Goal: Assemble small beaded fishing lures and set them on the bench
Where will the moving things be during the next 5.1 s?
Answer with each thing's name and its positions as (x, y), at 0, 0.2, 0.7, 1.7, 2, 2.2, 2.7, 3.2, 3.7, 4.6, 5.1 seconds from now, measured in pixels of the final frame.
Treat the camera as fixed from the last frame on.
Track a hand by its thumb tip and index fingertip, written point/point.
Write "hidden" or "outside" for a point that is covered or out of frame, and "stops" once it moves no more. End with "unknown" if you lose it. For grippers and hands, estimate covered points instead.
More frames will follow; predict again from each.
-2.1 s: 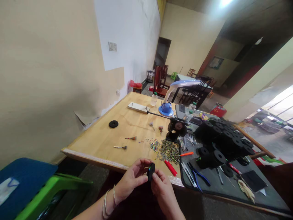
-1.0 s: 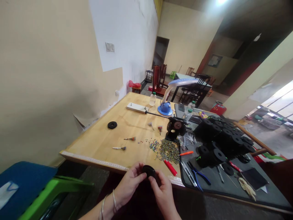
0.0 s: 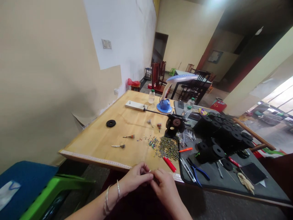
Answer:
black foam spool with green beads: (149, 175) (148, 178) (147, 178) (148, 176) (149, 176) (150, 176) (151, 178) (151, 180) (151, 181) (153, 180) (151, 183)
left hand: (154, 176)/(149, 172) (151, 172)/(147, 172) (149, 172)/(146, 175) (147, 171)/(146, 174) (146, 174)/(146, 174) (147, 174)/(148, 175) (150, 177)/(146, 179) (150, 183)/(146, 179) (151, 182)/(146, 180) (153, 181)/(148, 179) (148, 187)/(149, 180)
right hand: (150, 179)/(148, 180) (150, 179)/(150, 176) (154, 178)/(153, 181) (155, 176)/(154, 183) (156, 173)/(154, 178) (156, 173)/(154, 178) (155, 174)/(152, 179) (156, 173)/(155, 178) (155, 174)/(154, 179) stops

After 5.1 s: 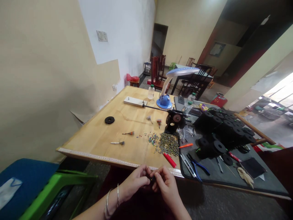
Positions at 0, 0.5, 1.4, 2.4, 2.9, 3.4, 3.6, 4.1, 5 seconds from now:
black foam spool with green beads: (152, 180) (151, 179) (152, 181) (150, 183) (150, 183) (150, 183) (149, 182) (150, 182) (145, 186)
right hand: (155, 172)/(155, 177) (156, 172)/(155, 177) (155, 180)/(152, 179) (152, 177)/(150, 182) (152, 176)/(152, 181) (153, 177)/(151, 181) (154, 177)/(151, 180) (154, 177)/(151, 179) (151, 176)/(149, 180)

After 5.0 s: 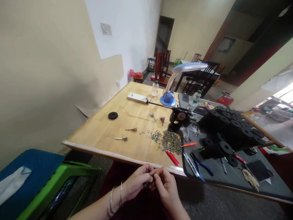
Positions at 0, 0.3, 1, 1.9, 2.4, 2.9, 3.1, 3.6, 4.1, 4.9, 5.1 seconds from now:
black foam spool with green beads: (148, 183) (150, 180) (132, 166) (127, 165) (127, 167) (127, 164) (127, 165) (127, 165) (134, 162) (132, 163) (132, 163)
left hand: (151, 182)/(152, 175) (151, 181)/(150, 175) (131, 169)/(130, 165) (127, 166)/(127, 162) (127, 167)/(126, 163) (127, 165)/(126, 161) (127, 166)/(127, 161) (127, 165)/(126, 161) (133, 167)/(130, 162) stops
right hand: (154, 174)/(152, 177) (159, 170)/(156, 174) (153, 151)/(152, 151) (146, 133)/(145, 133) (147, 133)/(145, 133) (146, 132)/(145, 132) (146, 132)/(144, 132) (146, 131)/(144, 132) (141, 159)/(143, 162) (138, 165)/(139, 168) (139, 166)/(138, 168)

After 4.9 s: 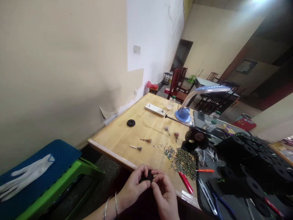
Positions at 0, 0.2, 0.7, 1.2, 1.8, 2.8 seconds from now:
left hand: (149, 183)/(145, 179) (149, 184)/(145, 179) (150, 188)/(145, 181) stops
right hand: (154, 182)/(154, 185) (154, 183)/(153, 185) (154, 185)/(154, 188) (153, 186)/(154, 191) (157, 187)/(157, 179) (156, 184)/(155, 189)

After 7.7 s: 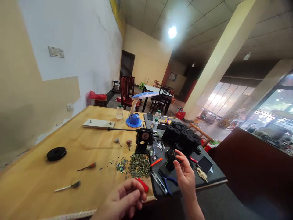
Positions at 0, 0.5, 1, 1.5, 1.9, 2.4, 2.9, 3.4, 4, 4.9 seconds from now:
black foam spool: (171, 156) (141, 178) (124, 194) (129, 189) stops
orange tufted lure bundle: (89, 166) (89, 166) (89, 166) (89, 166) (89, 166) (89, 166) (93, 164) (100, 193) outside outside
right hand: (175, 161)/(174, 158) (137, 183)/(139, 182) (117, 200)/(120, 196) (126, 193)/(130, 189) (96, 196)/(96, 201) (82, 198)/(88, 202) (109, 193)/(111, 201) (113, 202)/(115, 210) outside outside

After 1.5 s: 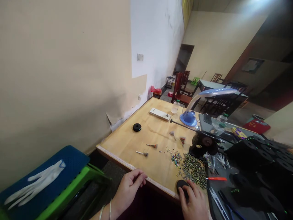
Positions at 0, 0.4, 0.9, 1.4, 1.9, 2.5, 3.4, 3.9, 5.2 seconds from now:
orange tufted lure bundle: (153, 146) (153, 146) (153, 146) (156, 146) (162, 174) (160, 200) (155, 202) (154, 199) (154, 199)
left hand: (147, 173)/(146, 184) (155, 185)/(153, 197) (157, 193)/(159, 204) (154, 145)/(157, 147) (167, 180)/(163, 179) (166, 207)/(158, 208) (165, 208)/(160, 200) (161, 207)/(157, 207) (161, 207)/(158, 208)
right hand: (180, 190)/(182, 188) (162, 176)/(160, 179) (155, 171)/(156, 177) (171, 181)/(170, 188) (176, 193)/(174, 200) (164, 200)/(163, 208) (164, 201)/(163, 210) (159, 209)/outside (157, 208)/outside

